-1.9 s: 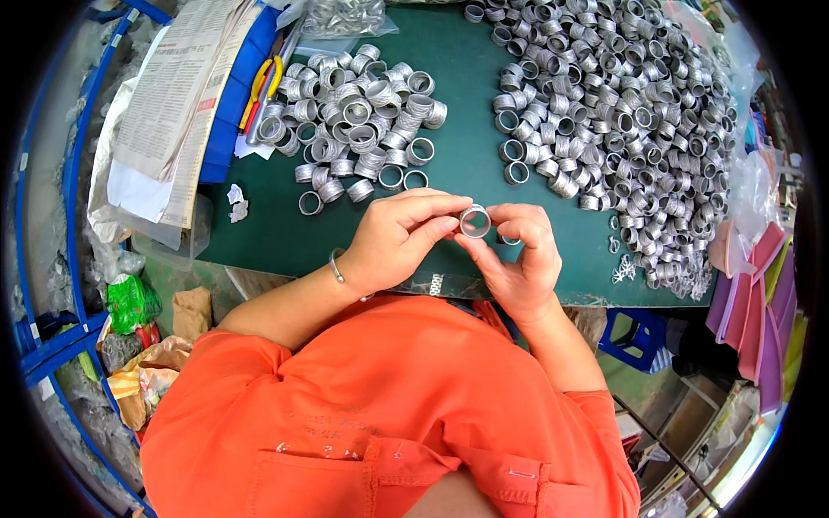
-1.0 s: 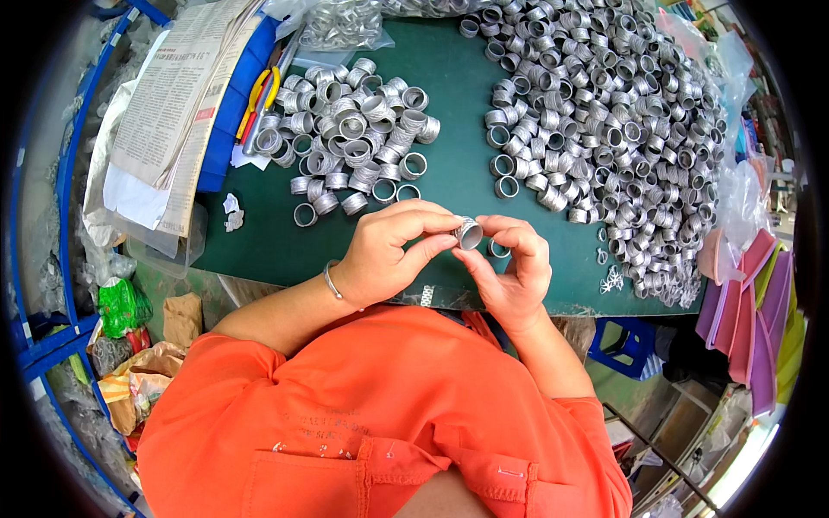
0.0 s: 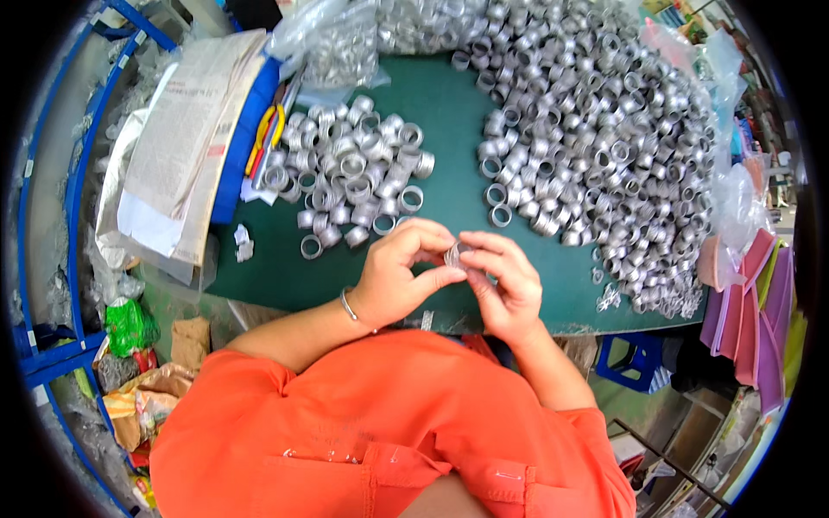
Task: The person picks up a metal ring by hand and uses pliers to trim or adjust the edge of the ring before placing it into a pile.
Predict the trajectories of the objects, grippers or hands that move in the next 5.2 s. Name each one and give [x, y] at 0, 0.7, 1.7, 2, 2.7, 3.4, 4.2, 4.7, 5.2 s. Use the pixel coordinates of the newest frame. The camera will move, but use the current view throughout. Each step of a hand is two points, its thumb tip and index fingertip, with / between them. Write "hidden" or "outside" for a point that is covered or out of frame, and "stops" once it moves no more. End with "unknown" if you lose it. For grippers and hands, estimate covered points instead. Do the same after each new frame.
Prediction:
silver metal ring: [456, 255] [534, 103] hidden hidden hidden hidden hidden hidden hidden
silver metal ring: [500, 215] [500, 215] [500, 215] [500, 215] [513, 234] [524, 251] [515, 250] [511, 257] [506, 265]
left hand: [454, 273]/[449, 247] [493, 250]/[495, 241] [483, 249]/[486, 243] [481, 246]/[485, 241] [501, 268]/[508, 242] [491, 277]/[499, 236] [473, 285]/[486, 248] [499, 294]/[501, 259] [491, 306]/[499, 266]
right hand: [468, 271]/[467, 254] [529, 98]/[527, 86] outside outside [507, 259]/[501, 235] [524, 258]/[530, 232] [524, 265]/[531, 234] [518, 292]/[541, 261] [500, 303]/[534, 269]

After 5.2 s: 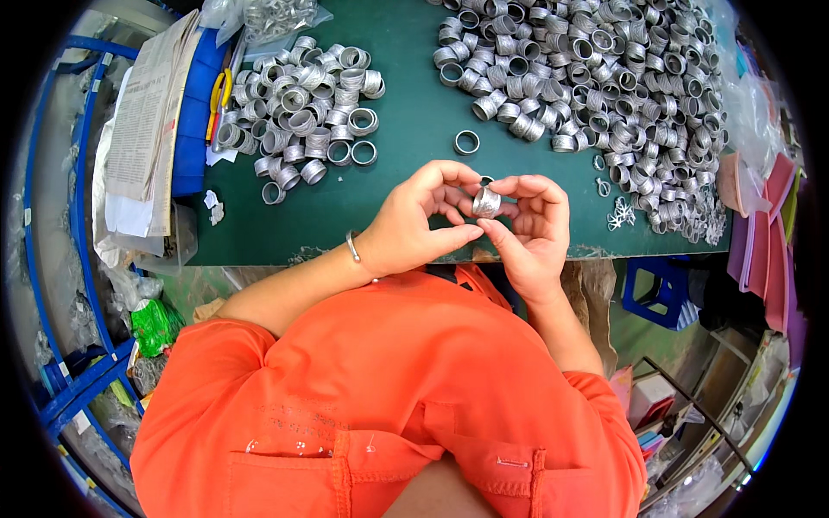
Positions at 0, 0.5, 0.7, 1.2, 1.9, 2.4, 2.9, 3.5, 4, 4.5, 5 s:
silver metal ring: [487, 203] [592, 247] [599, 296] hidden hidden hidden hidden hidden hidden hidden hidden
silver metal ring: hidden hidden hidden hidden [573, 134] [543, 160] [519, 178] hidden hidden hidden hidden
silver metal ring: hidden [565, 143] [565, 143] [565, 143] [548, 152] [557, 187] stops
silver metal ring: hidden hidden hidden hidden hidden [604, 200] [604, 200] [604, 200] [558, 205] [518, 217] [607, 262]
left hand: [473, 229]/[476, 180] [450, 195]/[451, 171] [439, 173]/[441, 157] [449, 188]/[453, 173] [484, 198]/[494, 183] [503, 204]/[505, 164] [510, 194]/[514, 164] [496, 207]/[505, 197] [492, 220]/[498, 194] [496, 233]/[507, 174] [475, 207]/[491, 169]
right hand: [483, 225]/[517, 178] [586, 251]/[600, 239] [597, 295]/[604, 289] [570, 162]/[575, 143] [565, 136]/[574, 122] [530, 175]/[568, 154] [512, 200]/[531, 178] [597, 278]/[598, 275] [544, 222]/[588, 196] [544, 216]/[547, 194] [594, 267]/[610, 260]

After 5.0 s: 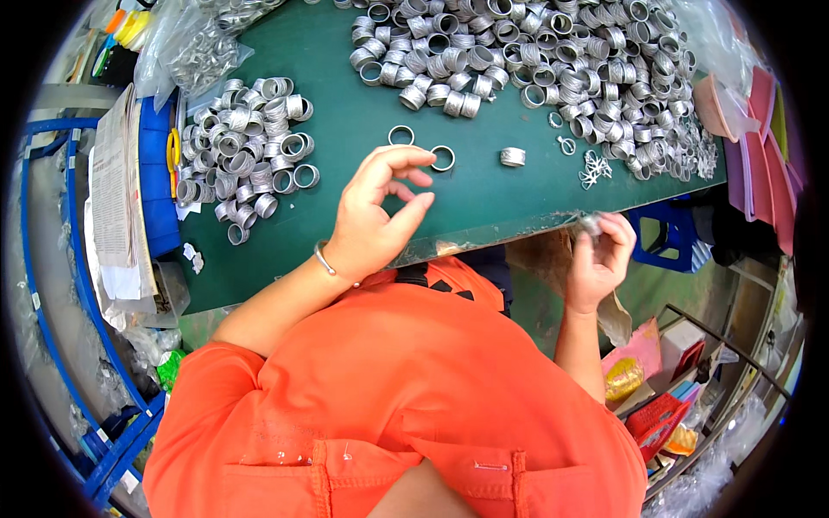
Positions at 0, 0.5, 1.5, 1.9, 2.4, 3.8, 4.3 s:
silver metal ring: [442, 158] [442, 158] [442, 158] [442, 158] [436, 178] hidden hidden
silver metal ring: [513, 157] [513, 157] [449, 200] [402, 180] hidden hidden hidden
left hand: [425, 201]/[430, 158] [435, 204]/[443, 176] [445, 221]/[435, 158] [399, 189]/[401, 167] [268, 132]/[263, 126] [338, 81]/[339, 60] [406, 138]/[406, 113]
right hand: [579, 233]/[593, 222] [531, 178]/[543, 166] [464, 207]/[469, 172] [462, 203]/[458, 188] [444, 199]/[461, 172] [588, 225]/[591, 216] [451, 110]/[451, 87]

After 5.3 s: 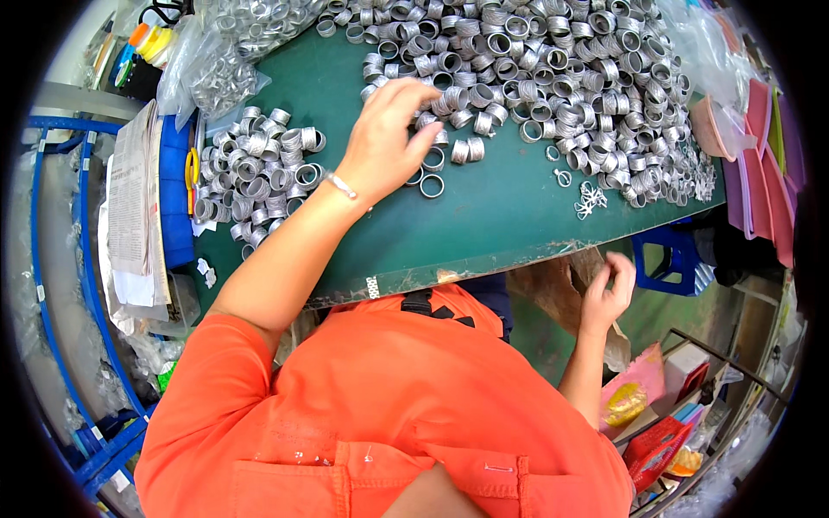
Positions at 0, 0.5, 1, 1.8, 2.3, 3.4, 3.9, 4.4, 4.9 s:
silver metal ring: [475, 149] [475, 149] [476, 153] [463, 199] [599, 258] hidden hidden hidden hidden
silver metal ring: hidden hidden hidden hidden hidden hidden [443, 137] [450, 163] hidden
left hand: [433, 128]/[435, 99] [460, 165]/[463, 141] [458, 186]/[467, 172] [460, 219]/[449, 160] [430, 209]/[429, 173] [433, 198]/[441, 168] [431, 200]/[439, 169] [428, 185]/[421, 157] [413, 145]/[427, 124]
right hand: [605, 263]/[605, 254] [496, 150]/[499, 144] [492, 138]/[496, 135] [498, 193]/[492, 178] [586, 264]/[599, 252] [481, 153]/[471, 133] [458, 130]/[447, 121] [459, 155]/[448, 146] [564, 244]/[573, 237]

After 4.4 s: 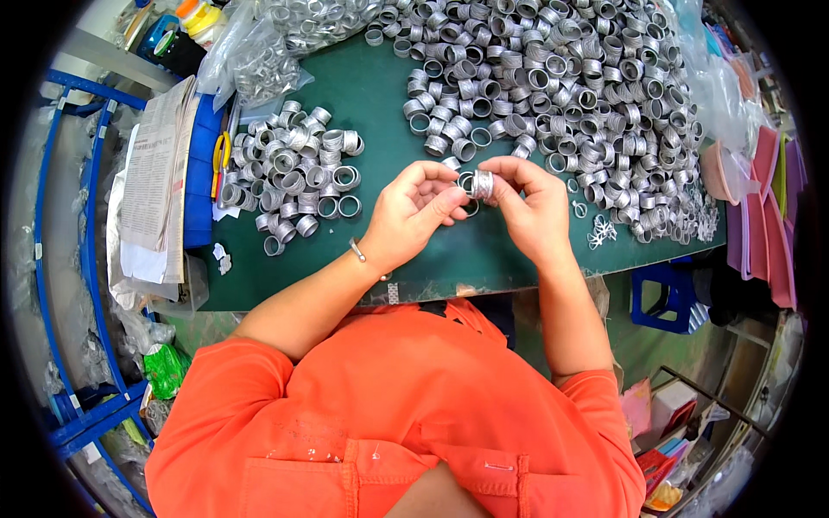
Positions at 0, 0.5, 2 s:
left hand: [460, 202]/[455, 175] [450, 163]/[468, 146] [400, 116]/[407, 97]
right hand: [491, 178]/[481, 168] [574, 271]/[583, 265] [589, 316]/[593, 308]

